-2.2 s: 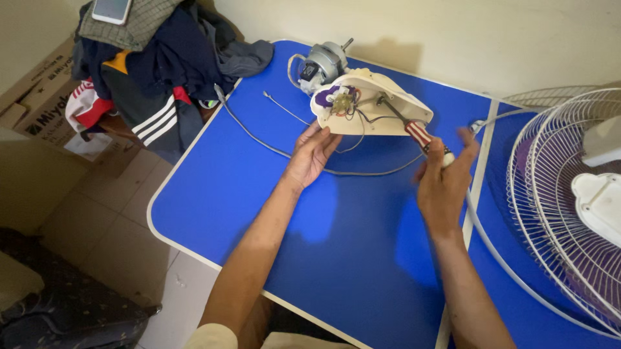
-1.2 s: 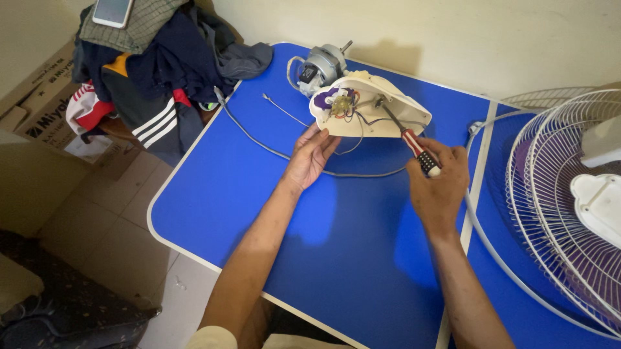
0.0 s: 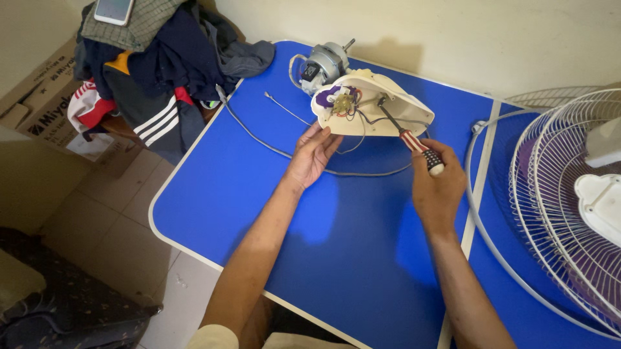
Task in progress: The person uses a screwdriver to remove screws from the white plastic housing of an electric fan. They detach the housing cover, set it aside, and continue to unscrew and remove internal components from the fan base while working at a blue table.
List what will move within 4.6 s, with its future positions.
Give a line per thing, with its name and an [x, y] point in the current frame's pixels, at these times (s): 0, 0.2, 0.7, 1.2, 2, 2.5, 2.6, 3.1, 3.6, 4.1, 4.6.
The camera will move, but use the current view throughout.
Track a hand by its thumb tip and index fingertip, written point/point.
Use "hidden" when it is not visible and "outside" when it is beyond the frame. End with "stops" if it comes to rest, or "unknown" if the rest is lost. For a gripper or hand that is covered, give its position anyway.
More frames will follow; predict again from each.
right hand: [418, 153]/[422, 143] [426, 148]/[420, 147] [427, 149]/[420, 148] [424, 148]/[416, 148] [425, 150]/[416, 149] [424, 149]/[416, 148] [423, 150]/[417, 150] [408, 153]/[432, 144] [433, 149]/[418, 159] [417, 145]/[422, 149] [426, 142]/[444, 142]

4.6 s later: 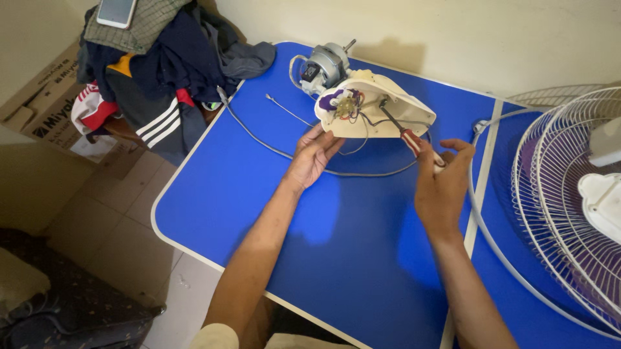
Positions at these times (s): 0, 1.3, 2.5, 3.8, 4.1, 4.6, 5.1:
right hand: [426, 144]/[444, 144] [421, 147]/[429, 150] [418, 149]/[444, 139] [412, 150]/[448, 134] [406, 154]/[440, 141] [414, 152]/[440, 147] [406, 157]/[432, 141]

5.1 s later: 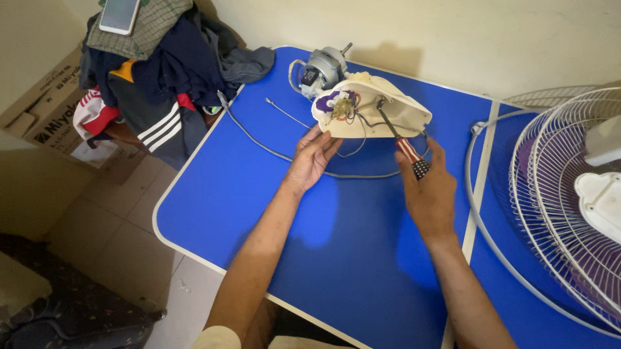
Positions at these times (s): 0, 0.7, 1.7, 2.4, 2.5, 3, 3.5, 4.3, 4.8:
stars-and-stripes handled screwdriver: [405, 148] [412, 145] [399, 168] [388, 169] [386, 169] [382, 176] stops
right hand: [404, 157]/[430, 141] [413, 159]/[424, 137] [409, 174]/[419, 167] [393, 176]/[400, 164] [391, 177]/[398, 165] [387, 164]/[399, 151] [378, 104]/[384, 104] [381, 106]/[387, 101] [383, 111]/[388, 103]

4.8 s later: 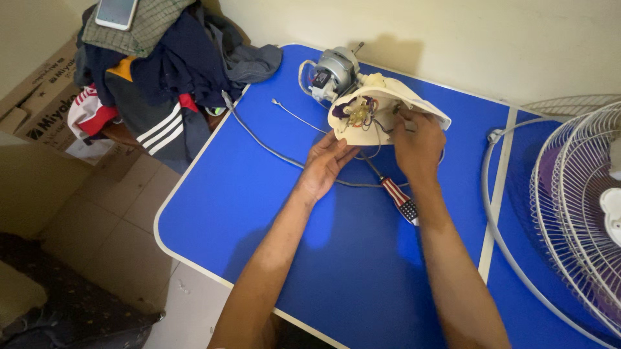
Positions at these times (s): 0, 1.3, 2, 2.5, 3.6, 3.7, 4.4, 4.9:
stars-and-stripes handled screwdriver: [393, 190] [431, 190] [438, 158] [436, 158] [435, 158] [434, 157] [438, 149] [432, 137]
right hand: [398, 119]/[403, 111] [436, 197]/[447, 193] [441, 166]/[452, 165] [437, 167]/[448, 166] [437, 167]/[447, 165] [437, 167]/[447, 165] [457, 160]/[481, 146] [444, 144]/[473, 132]

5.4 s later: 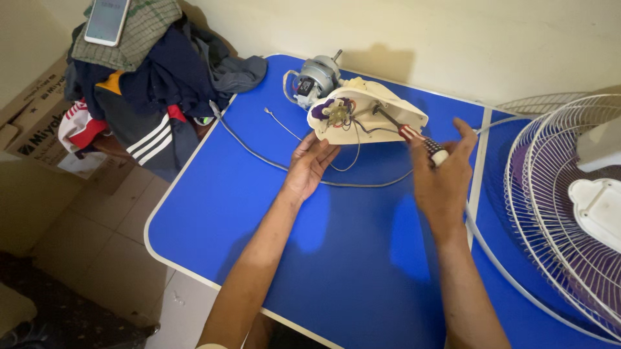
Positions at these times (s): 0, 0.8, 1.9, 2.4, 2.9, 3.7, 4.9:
stars-and-stripes handled screwdriver: [410, 135] [416, 142] [412, 143] [411, 146] [412, 142] [412, 146] [473, 159]
right hand: [420, 138]/[454, 122] [419, 149]/[425, 139] [416, 150]/[422, 143] [423, 143]/[429, 149] [423, 141]/[446, 136] [409, 149]/[419, 138] [464, 156]/[467, 151]

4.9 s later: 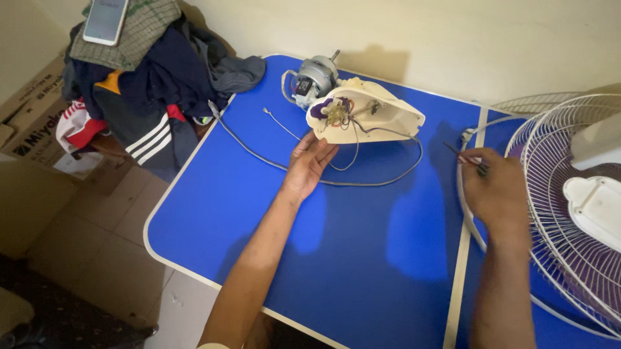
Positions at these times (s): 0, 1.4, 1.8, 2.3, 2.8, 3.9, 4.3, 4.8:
stars-and-stripes handled screwdriver: [470, 160] [432, 170] stops
white plastic fan housing with motor: [365, 112] [366, 110] [365, 111] [370, 114] [371, 116] [374, 136] stops
small metal clip with screw: [374, 108] hidden hidden [398, 123] hidden [521, 258] outside hidden
left hand: [321, 143]/[325, 127] [325, 146]/[327, 128] [326, 146]/[327, 129] [327, 146]/[328, 130] [329, 146]/[330, 131] [342, 167]/[317, 143] [597, 324]/[612, 309] outside
right hand: [461, 156]/[464, 152] [376, 106]/[383, 106] [379, 109]/[386, 109] [396, 124]/[401, 118] [382, 175]/[385, 164] [509, 263]/[507, 251] outside outside

